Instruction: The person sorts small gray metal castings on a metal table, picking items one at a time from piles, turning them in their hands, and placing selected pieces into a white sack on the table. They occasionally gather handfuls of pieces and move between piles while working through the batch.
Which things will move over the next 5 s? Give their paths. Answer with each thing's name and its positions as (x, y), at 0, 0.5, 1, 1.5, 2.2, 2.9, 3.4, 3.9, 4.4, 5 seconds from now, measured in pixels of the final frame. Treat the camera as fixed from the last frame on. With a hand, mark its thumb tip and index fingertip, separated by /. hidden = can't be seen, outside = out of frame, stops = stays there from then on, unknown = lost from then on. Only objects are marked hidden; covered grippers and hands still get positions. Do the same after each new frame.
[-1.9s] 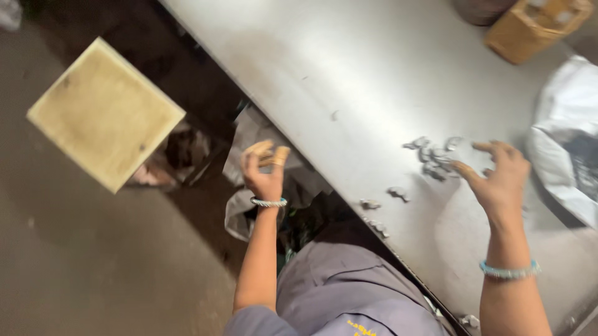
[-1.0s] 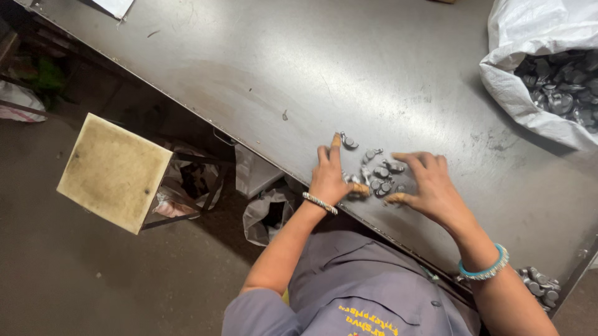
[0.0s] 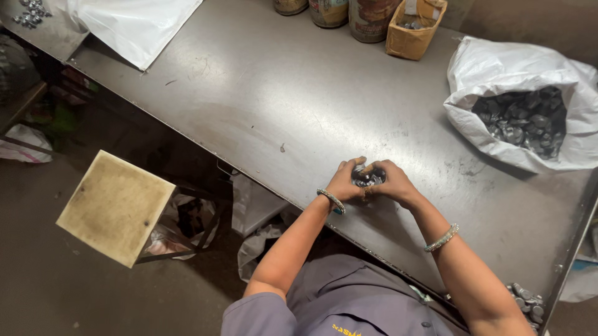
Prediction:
handful of gray metal castings: (367, 175) (359, 176) (334, 177) (247, 225) hidden hidden hidden hidden hidden hidden
small gray metal casting: hidden hidden (367, 164) (380, 161) (381, 162) hidden hidden hidden hidden hidden
left hand: (371, 190)/(366, 153) (349, 150)/(376, 153) (316, 157)/(331, 157) (220, 219)/(236, 212) (221, 258)/(237, 254) (231, 256)/(247, 261) (247, 206)/(241, 207) (415, 236)/(419, 221) (413, 252)/(429, 252) (420, 256)/(430, 248)
right hand: (361, 190)/(359, 167) (358, 187)/(355, 172) (379, 166)/(380, 153) (380, 169)/(377, 159) (380, 169)/(382, 161) (359, 226)/(354, 213) (441, 226)/(441, 216) (508, 299)/(529, 291) (488, 294)/(511, 291) (486, 289)/(503, 288)

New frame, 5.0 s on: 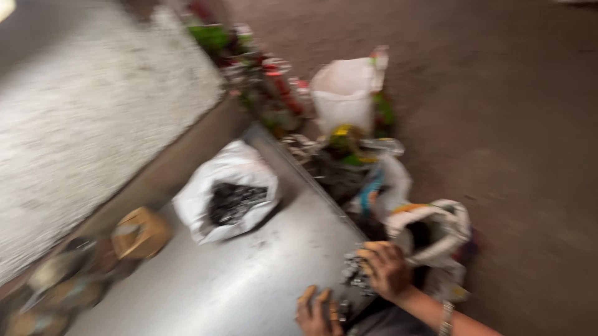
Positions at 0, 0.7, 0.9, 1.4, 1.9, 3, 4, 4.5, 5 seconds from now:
small gray metal casting: (344, 309) (344, 309) (346, 304) (339, 309) (344, 305) (356, 307) (356, 307) (356, 307) (358, 301)
small gray metal casting: hidden hidden hidden hidden hidden (338, 273) (332, 287) (332, 290) (345, 244)
left hand: (332, 300)/(326, 289) (347, 299)/(339, 293) (351, 305)/(341, 300) (362, 319)/(353, 310) (364, 314)/(358, 310) (345, 280)/(326, 269) (346, 294)/(331, 276) (343, 295)/(330, 277) (357, 303)/(338, 289)
right hand: (364, 264)/(363, 252) (355, 259)/(359, 252) (356, 259)/(360, 250) (378, 256)/(371, 244) (390, 249)/(389, 240) (382, 257)/(378, 245) (374, 281)/(362, 257) (366, 286)/(355, 260) (366, 243)/(363, 232)

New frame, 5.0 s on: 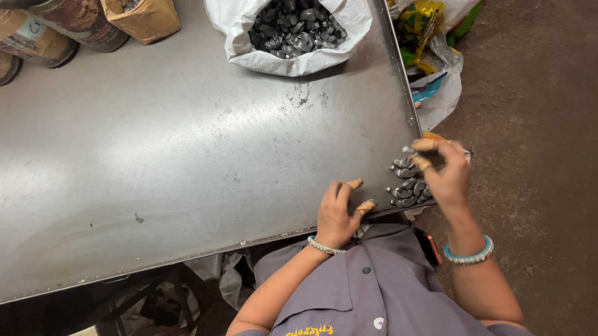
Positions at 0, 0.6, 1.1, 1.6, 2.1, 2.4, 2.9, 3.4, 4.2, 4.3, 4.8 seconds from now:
small gray metal casting: (369, 202) (371, 196) (376, 184) (375, 185) hidden hidden hidden hidden hidden hidden hidden
small gray metal casting: hidden hidden hidden hidden (380, 169) (392, 164) (399, 167) stops
left hand: (369, 204)/(357, 184) (362, 206)/(364, 192) (372, 200)/(361, 182) (370, 197)/(362, 185) (362, 196)/(364, 184) (365, 195)/(364, 186) (358, 198)/(361, 190) (356, 197)/(359, 186) (348, 179)/(365, 196) (354, 186)/(371, 197) (357, 183)/(374, 204)
right hand: (411, 157)/(416, 145) (413, 163)/(412, 149) (407, 156)/(405, 147) (406, 170)/(406, 152) (386, 174)/(382, 160) (407, 167)/(398, 158) (414, 164)/(404, 164) (409, 170)/(406, 169) (405, 152)/(414, 138) (405, 150)/(414, 138) (406, 175)/(407, 160)

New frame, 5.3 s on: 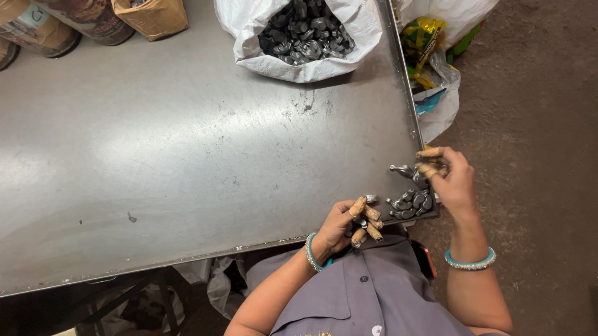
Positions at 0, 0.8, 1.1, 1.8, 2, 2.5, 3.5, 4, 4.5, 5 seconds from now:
small gray metal casting: hidden hidden (421, 182) (411, 141) (401, 131) stops
right hand: (421, 165)/(424, 151) (400, 201)/(400, 192) (442, 178)/(446, 171) (418, 141)/(416, 133) (406, 137)/(404, 129) (406, 171)/(416, 154) (422, 171)/(416, 159) (415, 180)/(414, 164) (415, 179)/(400, 163) (408, 181)/(397, 167)

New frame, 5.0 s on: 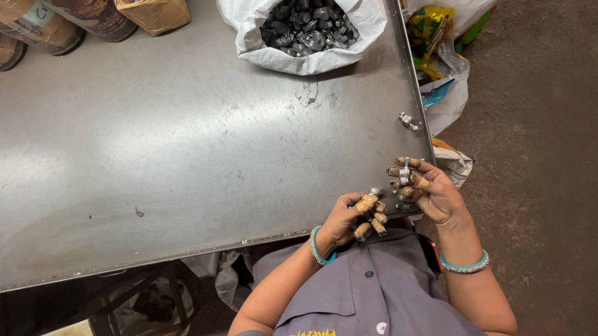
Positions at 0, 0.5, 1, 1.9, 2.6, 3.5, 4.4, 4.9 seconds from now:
small bunch of gray metal castings: (365, 219) (367, 219) (366, 219) (248, 242) hidden hidden hidden hidden
small gray metal casting: hidden hidden hidden hidden hidden (395, 174) (409, 174) (408, 180)
left hand: (369, 201)/(377, 205) (371, 201)/(379, 205) (371, 202)/(378, 204) (253, 231)/(256, 235) (220, 279)/(223, 288) (358, 191)/(367, 204) (355, 195)/(362, 208) (355, 195)/(362, 205)
right hand: (415, 174)/(403, 160) (414, 181)/(412, 167) (407, 182)/(405, 165) (349, 193)/(350, 174) (368, 180)/(362, 171) (399, 180)/(407, 168) (422, 178)/(410, 165) (417, 186)/(415, 171)

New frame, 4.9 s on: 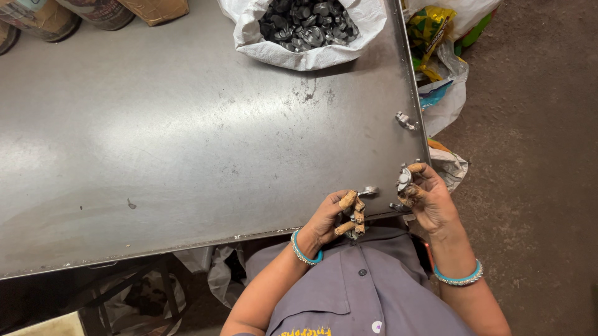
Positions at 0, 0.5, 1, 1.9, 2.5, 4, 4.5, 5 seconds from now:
small gray metal casting: hidden hidden (419, 169) (399, 175) (418, 167) (408, 177) (408, 180) (403, 181)
left hand: (351, 194)/(358, 204) (352, 191)/(363, 202) (342, 185)/(354, 214) (348, 187)/(360, 213) (348, 188)/(359, 209) (346, 189)/(359, 212) (346, 190)/(359, 213) (357, 202)/(370, 204)
right hand: (413, 186)/(411, 171) (396, 194)/(404, 177) (416, 186)/(424, 173) (409, 185)/(414, 168) (425, 180)/(414, 159) (421, 188)/(412, 171) (419, 191)/(411, 172) (414, 191)/(408, 173)

